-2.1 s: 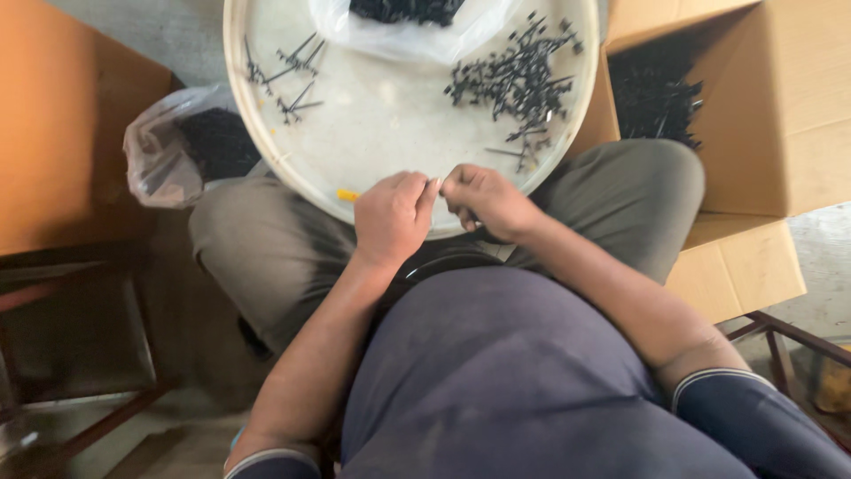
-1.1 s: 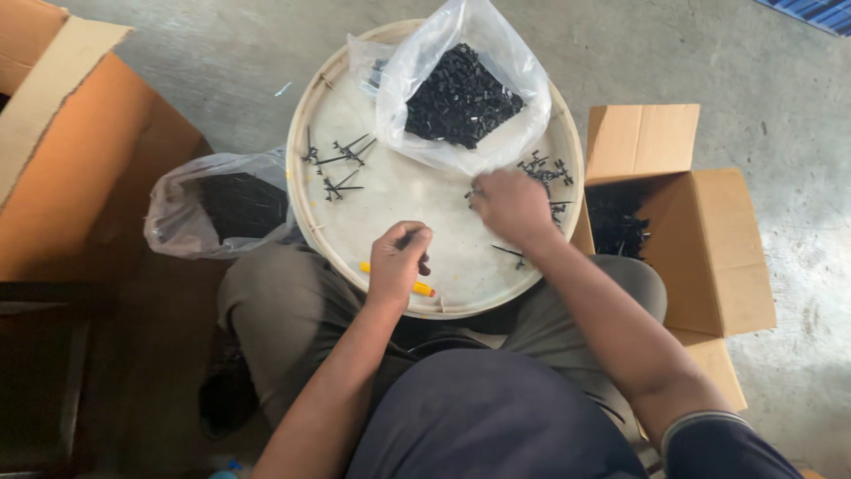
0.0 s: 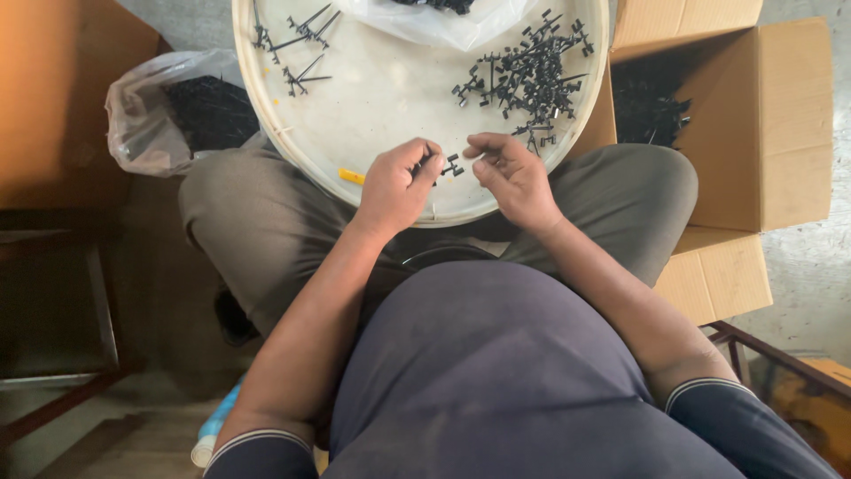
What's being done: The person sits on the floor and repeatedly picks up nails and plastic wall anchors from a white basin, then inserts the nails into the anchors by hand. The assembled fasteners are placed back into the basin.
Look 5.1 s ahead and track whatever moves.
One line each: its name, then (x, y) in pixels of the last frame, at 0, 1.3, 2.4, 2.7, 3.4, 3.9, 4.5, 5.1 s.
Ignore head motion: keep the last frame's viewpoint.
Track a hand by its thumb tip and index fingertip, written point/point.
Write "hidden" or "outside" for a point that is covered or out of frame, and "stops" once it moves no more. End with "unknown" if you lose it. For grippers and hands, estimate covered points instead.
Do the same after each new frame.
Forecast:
black plastic spiked sprue: (443, 166) (460, 181) (466, 178) (455, 169) (405, 152) (405, 156) hidden hidden
black plastic spiked sprue: (471, 88) (471, 88) (471, 88) (471, 88) (471, 88) (471, 88) (443, 152) (466, 163)
left hand: (442, 162)/(438, 163) (452, 189)/(449, 189) (469, 166)/(452, 172) (455, 154)/(439, 164) (388, 123)/(399, 132) (413, 128)/(423, 119) (450, 152)/(448, 147) (468, 156)/(461, 155)
right hand: (476, 168)/(472, 142) (462, 184)/(468, 186) (474, 146)/(477, 165) (469, 161)/(462, 171) (495, 144)/(487, 145) (490, 95)/(499, 93) (463, 151)/(466, 141) (488, 123)/(485, 143)

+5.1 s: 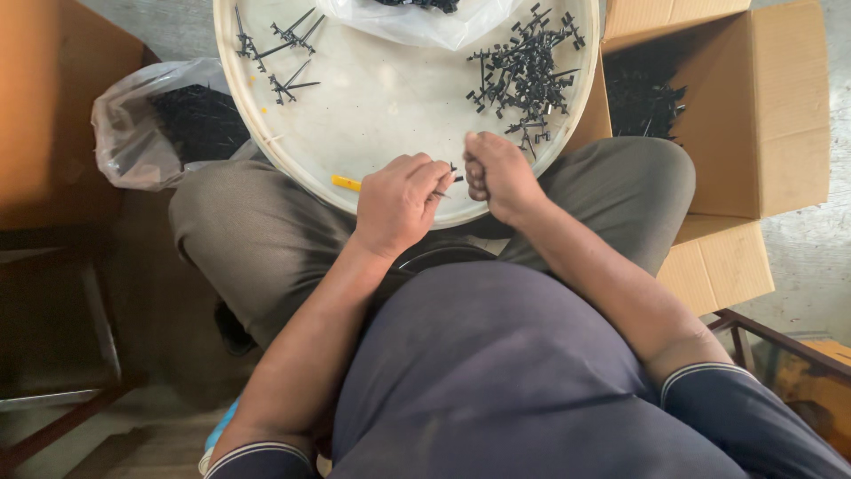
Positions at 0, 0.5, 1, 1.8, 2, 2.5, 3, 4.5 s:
black plastic spiked sprue: (448, 180) (434, 172) (418, 161) (426, 179) (432, 171) (404, 144) (368, 147) hidden
left hand: (448, 175)/(441, 174) (433, 159)/(427, 173) (418, 147)/(409, 176) (430, 166)/(415, 177) (433, 170)/(418, 183) (373, 133)/(389, 145) (378, 138)/(386, 140) (437, 182)/(430, 182)
right hand: (470, 138)/(468, 158) (443, 176)/(456, 181) (462, 161)/(450, 157) (451, 168)/(445, 181) (439, 192)/(446, 195) (452, 143)/(458, 139) (495, 146)/(499, 127) (471, 146)/(466, 168)

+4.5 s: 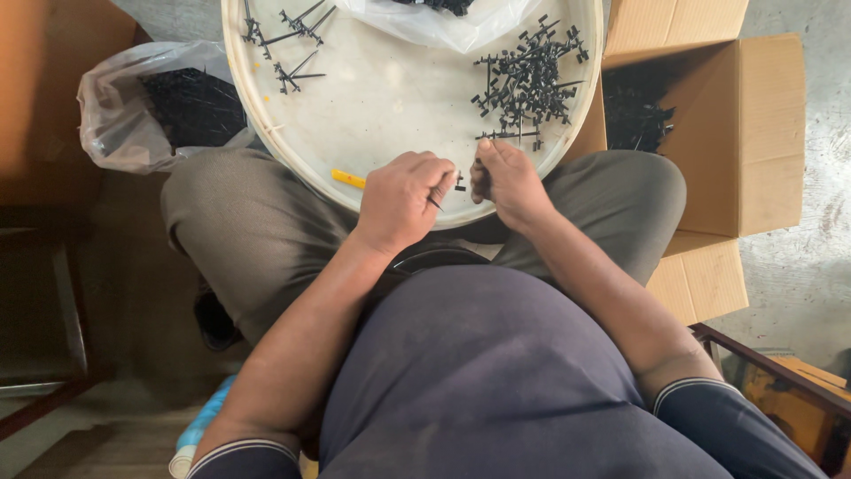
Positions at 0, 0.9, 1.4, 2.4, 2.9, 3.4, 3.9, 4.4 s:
black plastic spiked sprue: (451, 186) (434, 166) (449, 185) (429, 171) (445, 181) (409, 151) (366, 141) hidden
black plastic spiked sprue: (503, 136) (503, 136) (503, 136) (503, 136) (503, 136) (492, 128) (480, 121) (469, 113)
left hand: (453, 176)/(447, 176) (428, 142)/(419, 166) (458, 167)/(438, 173) (429, 143)/(414, 162) (451, 148)/(442, 172) (396, 118)/(413, 131) (388, 119)/(395, 121) (420, 75)/(419, 82)
right hand: (484, 143)/(477, 164) (490, 158)/(478, 153) (469, 147)/(471, 166) (446, 178)/(457, 184) (457, 194)/(470, 193) (492, 165)/(496, 167) (498, 125)/(502, 106) (475, 151)/(477, 144)

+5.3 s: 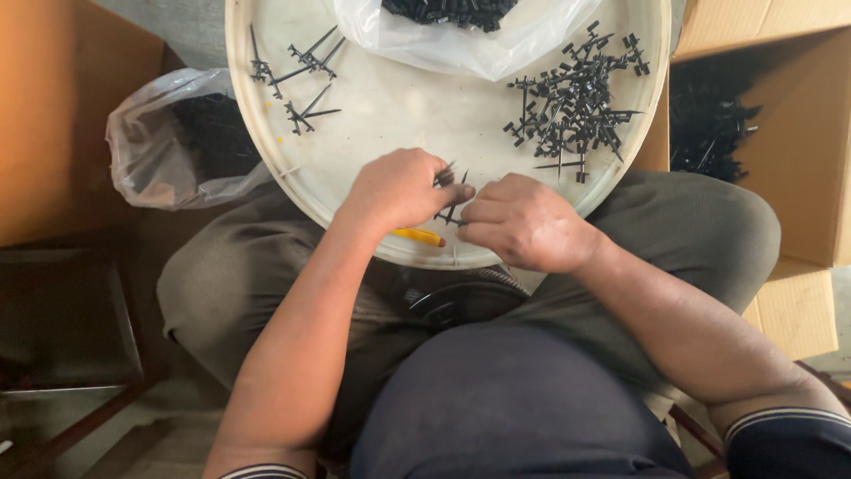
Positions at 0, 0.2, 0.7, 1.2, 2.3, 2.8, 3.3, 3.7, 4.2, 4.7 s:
black plastic spiked sprue: (453, 208) (453, 199) (481, 167) (484, 150) (478, 174) (497, 184) (463, 175) hidden hidden hidden
left hand: (468, 193)/(438, 194) (468, 183)/(449, 187) (477, 146)/(466, 150) (480, 147)/(469, 146) (480, 138)/(458, 160) (498, 166)/(480, 171) (468, 148)/(450, 167) (381, 105)/(377, 120) (284, 42)/(259, 23) (233, 36)/outside
right hand: (486, 241)/(469, 233) (486, 230)/(471, 224) (499, 168)/(497, 150) (523, 143)/(510, 147) (496, 160)/(494, 157) (511, 138)/(507, 155) (472, 191)/(488, 189) (482, 234)/(488, 229) (503, 133)/(494, 118) (362, 113)/(362, 52)

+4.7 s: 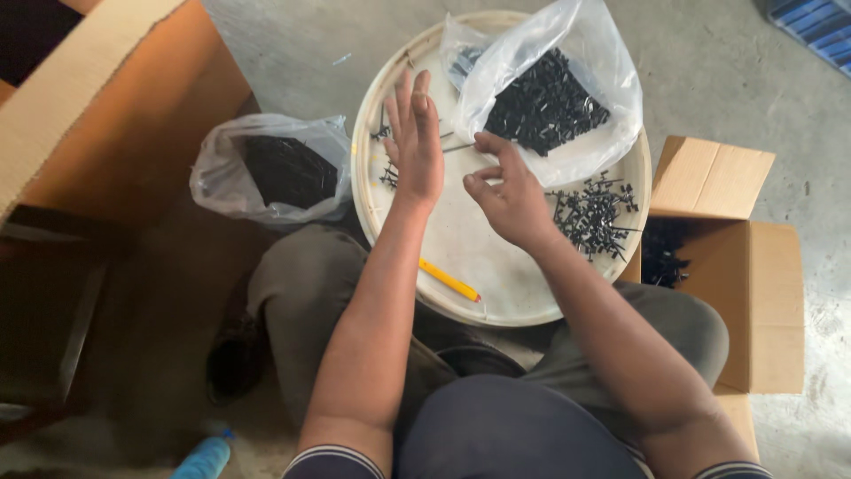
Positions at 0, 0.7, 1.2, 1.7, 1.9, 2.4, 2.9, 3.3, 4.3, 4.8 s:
black plastic spiked sprue: hidden hidden hidden (563, 250) (559, 250) (527, 250) (515, 259) (526, 270) (500, 254) (512, 260)
left hand: (419, 103)/(419, 70) (307, 139)/(405, 52) (503, 169)/(494, 165) (534, 264)/(518, 221) (537, 276)/(534, 234) (521, 269)/(531, 259) (526, 270)/(523, 268) (530, 265)/(523, 260) (505, 238)/(486, 252) (521, 242)/(500, 257)
right hand: (471, 178)/(481, 137) (581, 281)/(593, 252) (561, 276)/(568, 256) (566, 272)/(571, 252) (568, 274)/(570, 253) (541, 286)/(535, 270) (532, 255)/(512, 252) (528, 259)/(529, 264) (514, 267)/(521, 266) (528, 263)/(521, 259)

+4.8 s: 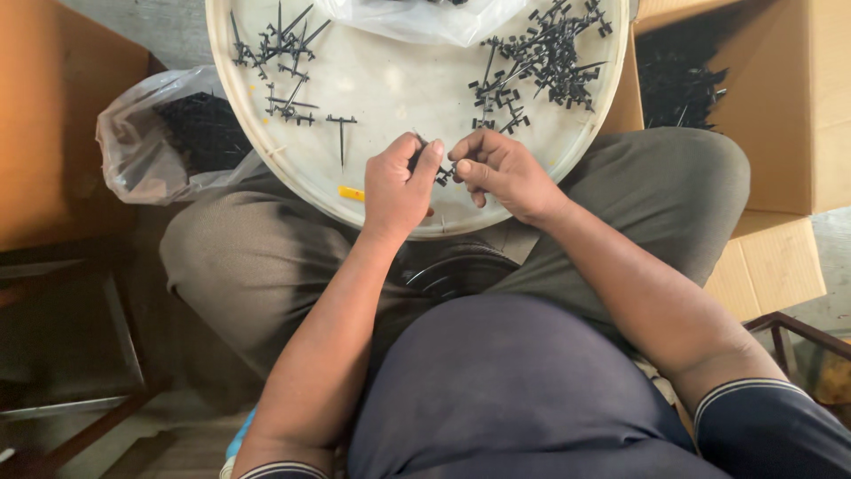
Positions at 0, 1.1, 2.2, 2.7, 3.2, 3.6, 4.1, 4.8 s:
black plastic spiked sprue: (437, 168) (377, 145) (328, 134) stops
black plastic spiked sprue: hidden hidden (447, 174) (457, 167) (459, 157) (452, 153) (410, 157) (471, 172)
left hand: (439, 143)/(424, 167) (375, 124)/(372, 150) (451, 171)/(438, 171) (449, 156)/(446, 161) (458, 157)/(450, 157) (450, 150)/(442, 155) (413, 133)/(403, 166) (472, 159)/(448, 177)
right hand: (463, 164)/(459, 160) (453, 183)/(460, 184) (461, 199)/(471, 183) (466, 152)/(465, 153) (480, 131)/(483, 151) (458, 162)/(464, 171) (463, 169)/(472, 168) (467, 150)/(478, 167)

